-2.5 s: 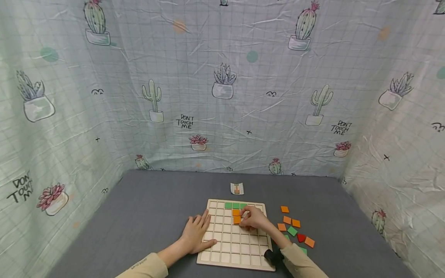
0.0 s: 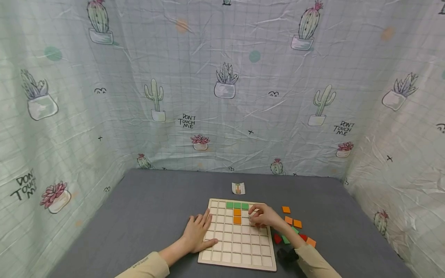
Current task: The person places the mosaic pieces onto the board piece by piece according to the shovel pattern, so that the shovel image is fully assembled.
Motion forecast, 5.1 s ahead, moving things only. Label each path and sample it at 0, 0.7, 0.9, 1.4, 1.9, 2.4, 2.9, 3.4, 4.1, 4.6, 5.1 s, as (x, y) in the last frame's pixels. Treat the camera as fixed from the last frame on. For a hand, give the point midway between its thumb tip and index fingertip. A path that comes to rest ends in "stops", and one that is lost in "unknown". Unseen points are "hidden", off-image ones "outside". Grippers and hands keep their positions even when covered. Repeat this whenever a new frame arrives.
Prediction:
right hand: (248, 219) (269, 220) (275, 219) (288, 213) stops

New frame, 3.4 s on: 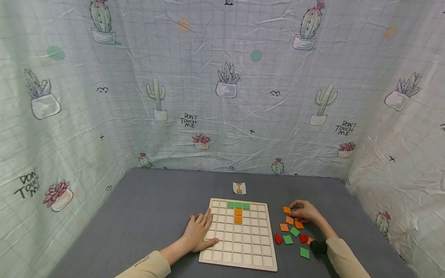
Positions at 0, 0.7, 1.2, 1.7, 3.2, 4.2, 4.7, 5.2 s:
orange square mosaic tile: (287, 210) (288, 209) (288, 209) (288, 209) (287, 210) (274, 220) (261, 225) (252, 229)
right hand: (289, 213) (290, 212) (289, 212) (290, 212) (289, 213) (275, 223) (263, 227) (253, 231)

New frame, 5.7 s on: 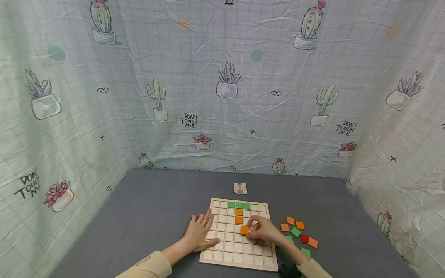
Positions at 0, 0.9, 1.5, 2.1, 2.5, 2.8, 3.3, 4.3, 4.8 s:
right hand: (246, 233) (241, 231) (240, 231) (239, 231) (240, 230) (247, 230) (262, 227) (295, 221) (304, 223)

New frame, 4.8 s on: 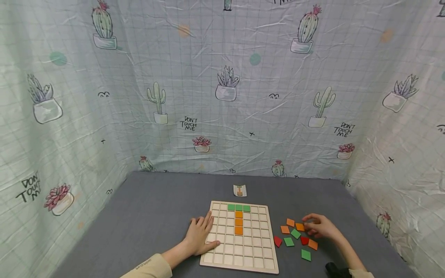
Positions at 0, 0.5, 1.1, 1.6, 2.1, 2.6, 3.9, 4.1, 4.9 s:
right hand: (304, 225) (303, 226) (300, 228) (301, 227) (302, 228) (303, 228) (303, 228) (303, 228) (297, 231)

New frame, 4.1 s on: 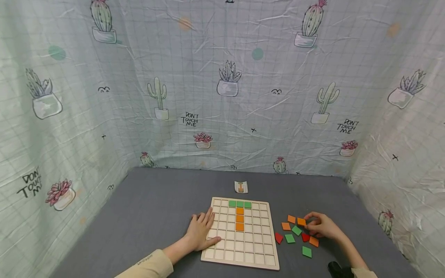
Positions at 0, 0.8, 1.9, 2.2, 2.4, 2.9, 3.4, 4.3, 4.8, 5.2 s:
orange square mosaic tile: (301, 222) (296, 226) (280, 226) (274, 227) (271, 228) (262, 230) (252, 229) (242, 232) (241, 235) (240, 235)
right hand: (304, 225) (298, 229) (281, 229) (276, 230) (272, 231) (263, 232) (254, 232) (243, 236) stops

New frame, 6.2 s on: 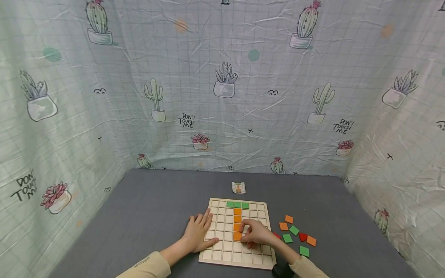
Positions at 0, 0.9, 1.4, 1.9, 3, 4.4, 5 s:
right hand: (239, 239) (239, 236) (251, 234) (265, 230) (286, 219) (289, 220) (290, 219)

